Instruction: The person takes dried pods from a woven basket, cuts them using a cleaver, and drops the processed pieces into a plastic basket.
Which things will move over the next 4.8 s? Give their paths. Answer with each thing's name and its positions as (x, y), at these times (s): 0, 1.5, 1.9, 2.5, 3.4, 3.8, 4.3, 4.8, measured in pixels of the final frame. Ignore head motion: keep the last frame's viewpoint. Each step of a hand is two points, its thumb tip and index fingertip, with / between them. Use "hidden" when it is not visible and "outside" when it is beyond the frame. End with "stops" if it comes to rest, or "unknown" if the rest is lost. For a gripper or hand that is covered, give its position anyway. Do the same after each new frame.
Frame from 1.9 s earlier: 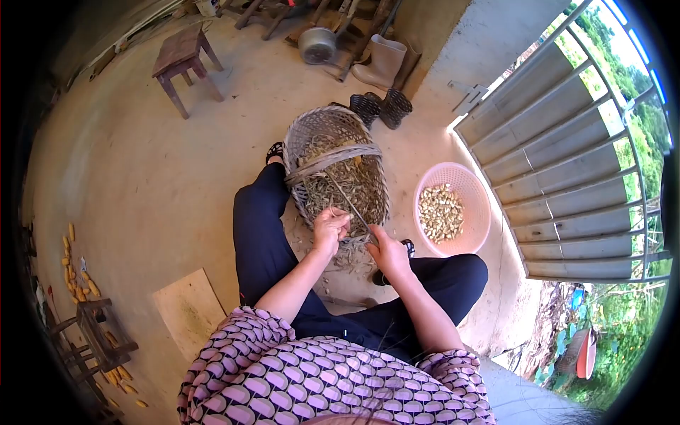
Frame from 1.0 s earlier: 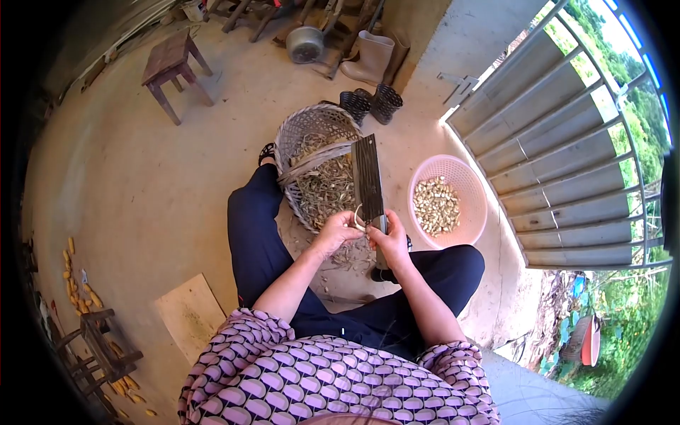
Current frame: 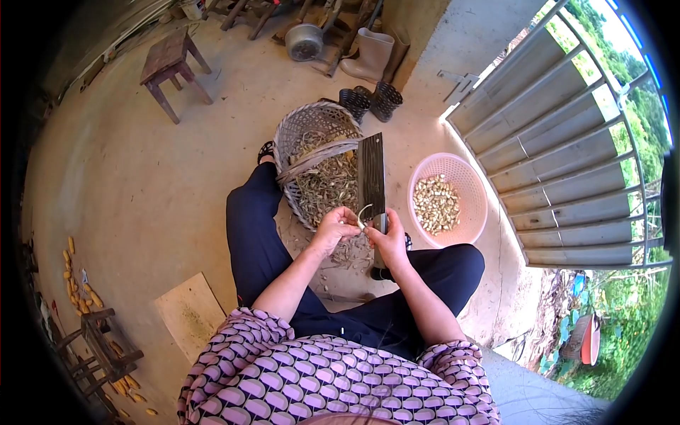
dark steel cleaver: (372, 181) (368, 180) (333, 213) (326, 213) (368, 178) (366, 177) (367, 175) (379, 182)
small dried pods: (361, 220) (340, 212) (320, 206) (335, 213) (360, 223) (363, 225) (364, 228) (334, 220)
left hand: (358, 227)/(356, 219) (336, 209)/(339, 209) (315, 197)/(315, 200) (307, 201)/(313, 200) (361, 218)/(355, 224) (361, 227)/(358, 225) (361, 228)/(360, 225) (327, 210)/(337, 208)
right hand: (368, 228)/(376, 210) (371, 230)/(379, 213) (361, 249)/(362, 230) (363, 251)/(359, 232) (366, 228)/(374, 211) (369, 227)/(374, 209) (370, 228)/(374, 209) (383, 235)/(384, 220)

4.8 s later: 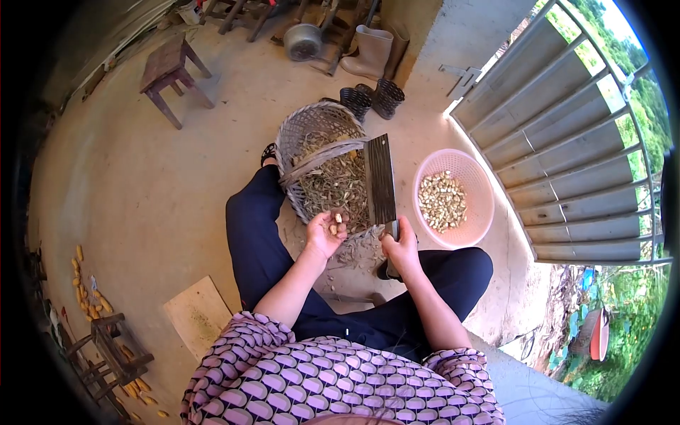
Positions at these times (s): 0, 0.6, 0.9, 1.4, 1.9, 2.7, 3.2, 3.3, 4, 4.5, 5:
dark steel cleaver: (380, 183) (485, 175) (450, 176) (422, 176) (412, 176) (343, 225) (342, 229) (343, 230) (343, 229) (371, 211) (349, 230)
small dried pod: hidden hidden hidden hidden (354, 178) hidden hidden hidden hidden (342, 219) (327, 215)
left hand: (329, 212)/(339, 210) (445, 212)/(429, 207) (362, 196)/(363, 194) (335, 191)/(333, 186) (355, 183)/(353, 177) (329, 214)/(326, 209) (316, 207)/(318, 203) (316, 206)/(319, 203) (315, 208)/(318, 204) (340, 220)/(344, 213) (327, 214)/(324, 216)
right hand: (386, 237)/(387, 222) (452, 220)/(466, 212) (434, 220)/(442, 212) (415, 218)/(422, 207) (412, 226)/(418, 211) (382, 267)/(380, 251) (384, 266)/(378, 249) (386, 267)/(378, 251) (383, 267)/(377, 250) (388, 254)/(392, 236) (378, 265)/(377, 247)

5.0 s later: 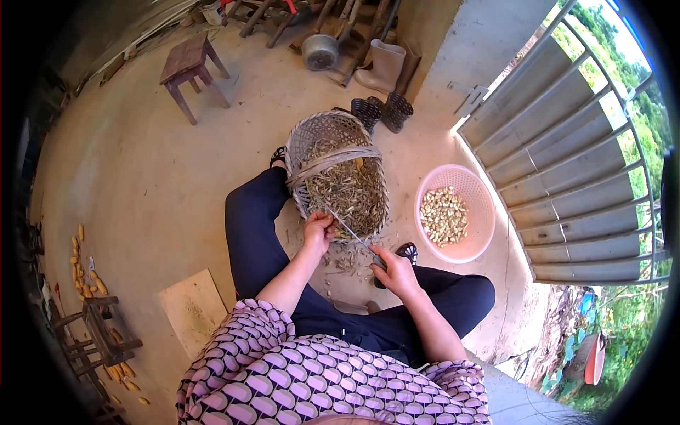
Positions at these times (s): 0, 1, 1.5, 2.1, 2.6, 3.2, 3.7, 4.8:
dark steel cleaver: (348, 229) (384, 212) (379, 215) (376, 203) (351, 225) (350, 224) (381, 213) (356, 230)
small dried pod: hidden hidden hidden (347, 195) hidden hidden (348, 217) (332, 213)
left hand: (330, 215)/(326, 217) (336, 189)/(339, 185) (347, 180)/(343, 172) (344, 196)/(345, 194) (327, 204)/(335, 205) (329, 208)/(334, 209) (346, 218)/(348, 215) (329, 212)/(327, 212)
right hand: (374, 266)/(374, 248) (390, 254)/(395, 240) (388, 249)/(393, 236) (387, 248)/(392, 229) (382, 266)/(380, 250) (384, 267)/(381, 249) (388, 257)/(395, 242) (377, 267)/(379, 248)

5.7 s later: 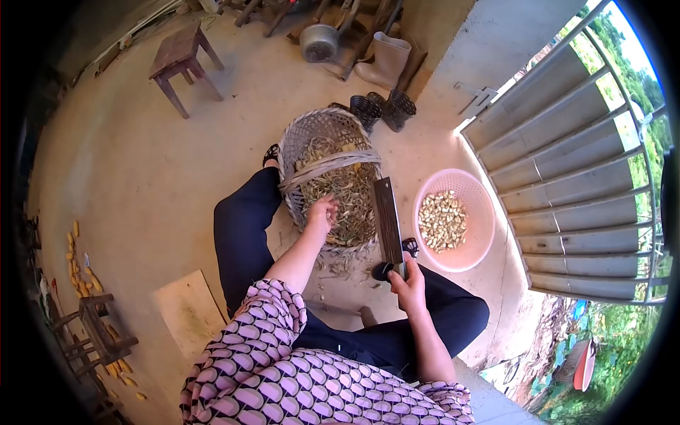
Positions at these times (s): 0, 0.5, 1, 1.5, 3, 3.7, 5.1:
dark steel cleaver: (388, 223) (403, 210) (394, 209) (355, 240) (379, 229) (377, 227) (341, 247)
small dried pod: hidden hidden (341, 184) (336, 218) (348, 232) (368, 254) (321, 231)
left hand: (332, 205)/(332, 194) (347, 184)/(344, 175) (341, 187)/(341, 184) (340, 222)/(340, 218) (350, 239)/(347, 232) (366, 260)/(371, 252) (321, 226)/(317, 225)
right hand: (391, 275)/(396, 258) (399, 251)/(406, 239) (392, 259)/(398, 244) (379, 283)/(382, 265) (385, 272)/(391, 255) (376, 268)/(385, 253) (367, 284)/(369, 269)

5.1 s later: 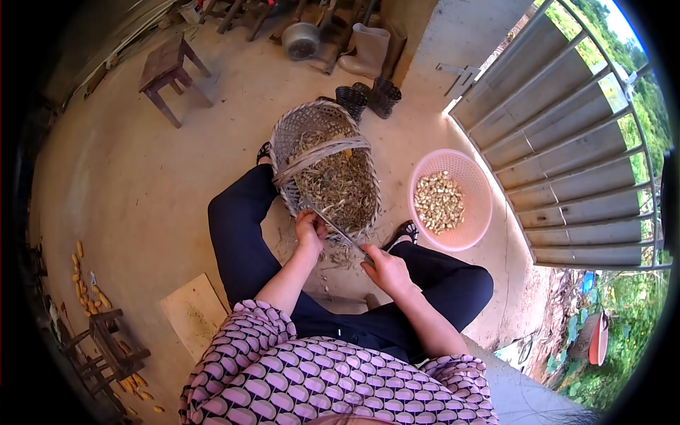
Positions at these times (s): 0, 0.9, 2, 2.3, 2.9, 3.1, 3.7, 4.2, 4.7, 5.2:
dark steel cleaver: (336, 229) (398, 190) (367, 205) (361, 209) (353, 217) (356, 216) (361, 208) (367, 192) (368, 189) (364, 198)
small dried pod: hidden hidden (338, 205) (332, 206) (329, 206) (334, 208) (348, 216) (364, 241) (367, 240) (346, 221)
left hand: (316, 214)/(312, 212) (358, 197)/(359, 197) (336, 204)/(336, 199) (330, 208)/(327, 203) (329, 202)/(323, 206) (334, 206)/(328, 209) (336, 215)/(339, 212) (359, 238)/(354, 238) (359, 232)/(356, 236) (335, 216)/(337, 223)
right hand: (365, 265)/(365, 249) (395, 233)/(403, 222) (378, 250)/(382, 236) (373, 260)/(377, 244) (370, 264)/(373, 247) (371, 262)/(376, 247) (367, 256)/(374, 238) (367, 246)/(379, 224) (372, 246)/(383, 220) (369, 251)/(378, 230)

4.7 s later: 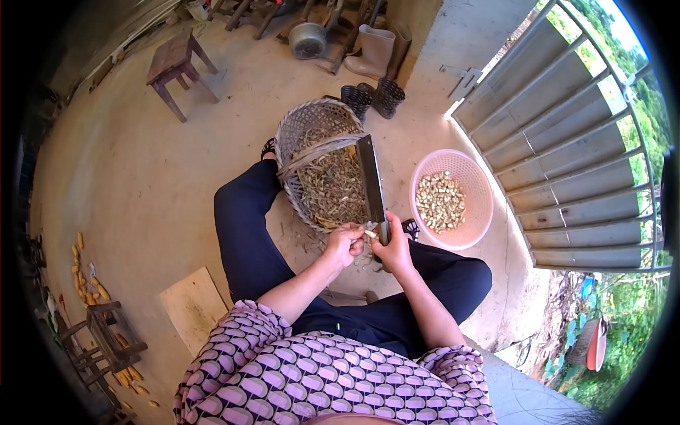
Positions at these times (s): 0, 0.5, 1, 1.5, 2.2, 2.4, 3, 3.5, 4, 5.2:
dark steel cleaver: (371, 183) (367, 192) (370, 192) (360, 199) (348, 218) (362, 215) (352, 220) (357, 216) (357, 206) (367, 202)
small dried pod: (369, 233) (348, 214) (338, 220) (334, 216) (343, 219) (330, 223) hidden hidden hidden hidden
left hand: (362, 225)/(358, 228) (338, 209)/(340, 215) (328, 209)/(338, 212) (334, 219)/(336, 215) (351, 230)/(345, 227) (331, 216)/(334, 204) (447, 212)/(423, 172) (321, 175)/(318, 168) (329, 165)/(326, 160) (334, 198)/(336, 194)
right hand: (373, 238)/(385, 213) (371, 243)/(380, 223) (374, 242)/(382, 225) (373, 248)/(378, 231) (369, 254)/(370, 235) (376, 252)/(380, 235) (370, 254)/(370, 248) (371, 251)/(374, 235) (372, 236)/(374, 221) (377, 236)/(380, 223)

